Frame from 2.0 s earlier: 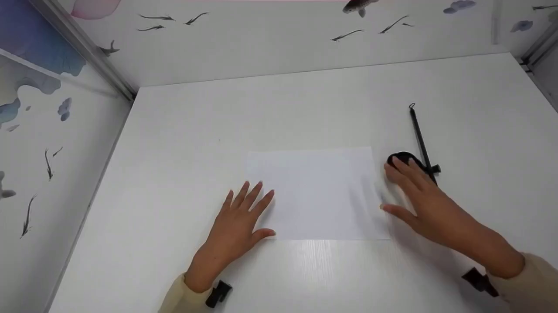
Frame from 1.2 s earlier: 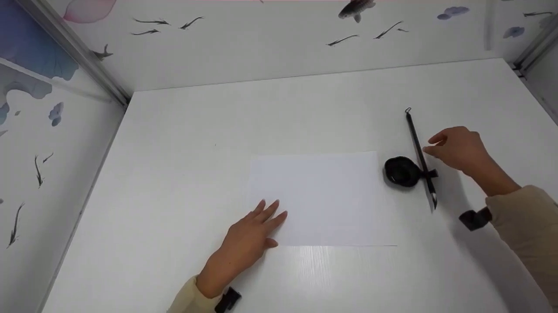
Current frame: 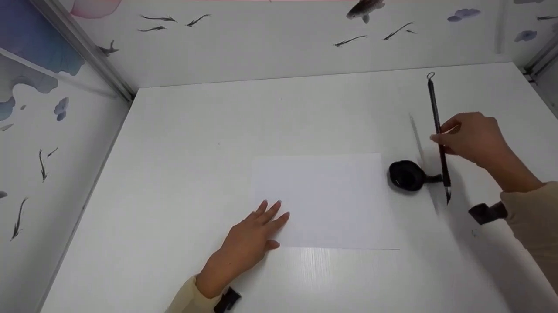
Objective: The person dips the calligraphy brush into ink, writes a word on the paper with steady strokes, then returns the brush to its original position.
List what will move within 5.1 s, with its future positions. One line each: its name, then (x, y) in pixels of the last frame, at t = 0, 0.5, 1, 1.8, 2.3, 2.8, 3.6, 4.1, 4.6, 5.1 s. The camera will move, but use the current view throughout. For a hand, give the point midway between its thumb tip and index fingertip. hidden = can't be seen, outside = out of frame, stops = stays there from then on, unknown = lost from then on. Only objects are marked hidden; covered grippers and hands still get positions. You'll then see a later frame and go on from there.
dark calligraphy brush with hanging loop: (439, 139) (452, 111) (436, 121) (436, 99) (371, 106) (332, 111) (314, 126) (313, 128) (311, 129) (308, 130)
right hand: (436, 137) (441, 127) (427, 135) (411, 118) (354, 122) (321, 127) (304, 136) (303, 138) (302, 140) (299, 143)

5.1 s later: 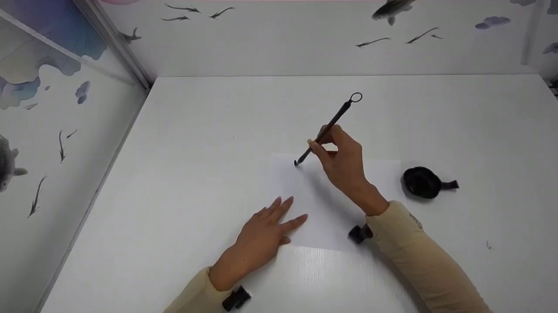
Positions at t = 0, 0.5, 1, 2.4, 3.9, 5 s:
dark calligraphy brush with hanging loop: (328, 130) (322, 132) (313, 138) (324, 133) stops
right hand: (316, 142) (312, 147) (305, 153) (315, 143) (313, 147) (316, 143)

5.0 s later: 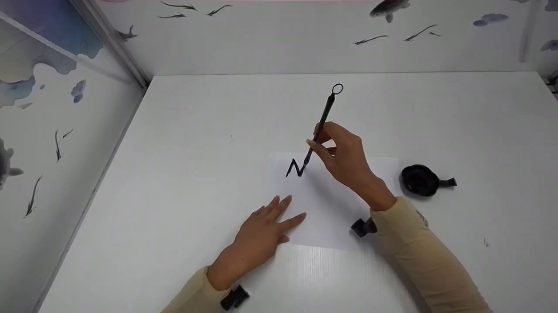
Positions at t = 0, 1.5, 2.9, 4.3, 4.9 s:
dark calligraphy brush with hanging loop: (321, 127) (346, 119) (351, 120) (342, 127) (340, 127)
right hand: (314, 142) (331, 131) (338, 134) (330, 139) (330, 141)

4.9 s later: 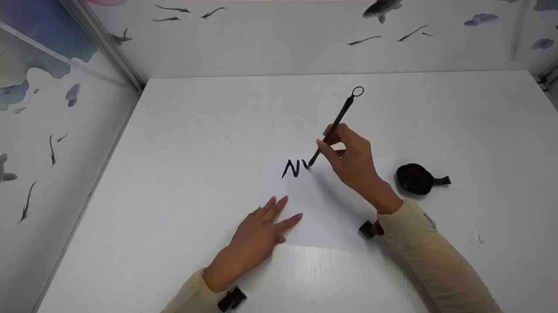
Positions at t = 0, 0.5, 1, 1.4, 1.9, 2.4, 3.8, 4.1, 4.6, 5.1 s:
dark calligraphy brush with hanging loop: (335, 127) (334, 128) (333, 129) (334, 128) (335, 127) (338, 126) (372, 114) (377, 120) (367, 122) (367, 120)
right hand: (325, 142) (325, 143) (325, 144) (326, 143) (328, 141) (331, 140) (359, 128) (363, 133) (355, 135) (355, 134)

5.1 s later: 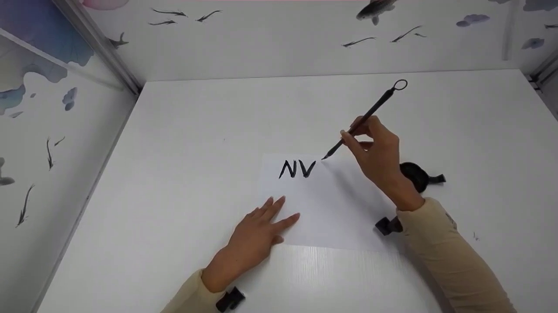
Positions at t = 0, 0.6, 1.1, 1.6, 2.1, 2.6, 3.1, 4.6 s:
right hand: (351, 134) (349, 134) (349, 135) (348, 136) (345, 138) (344, 138) stops

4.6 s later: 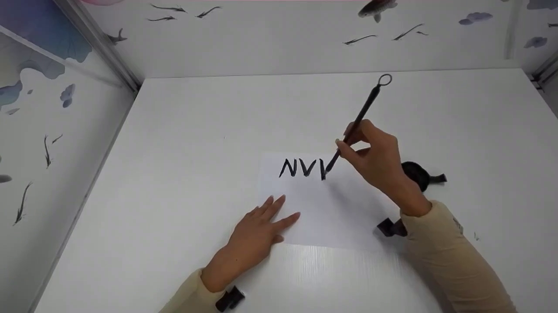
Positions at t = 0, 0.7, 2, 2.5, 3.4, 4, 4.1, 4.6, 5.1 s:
dark calligraphy brush with hanging loop: (357, 123) (366, 120) (356, 123) (362, 120) (365, 120) (366, 118) (367, 118) (361, 119) (352, 126)
right hand: (345, 141) (354, 133) (348, 141) (351, 138) (353, 134) (356, 133) (357, 133) (354, 138) (347, 144)

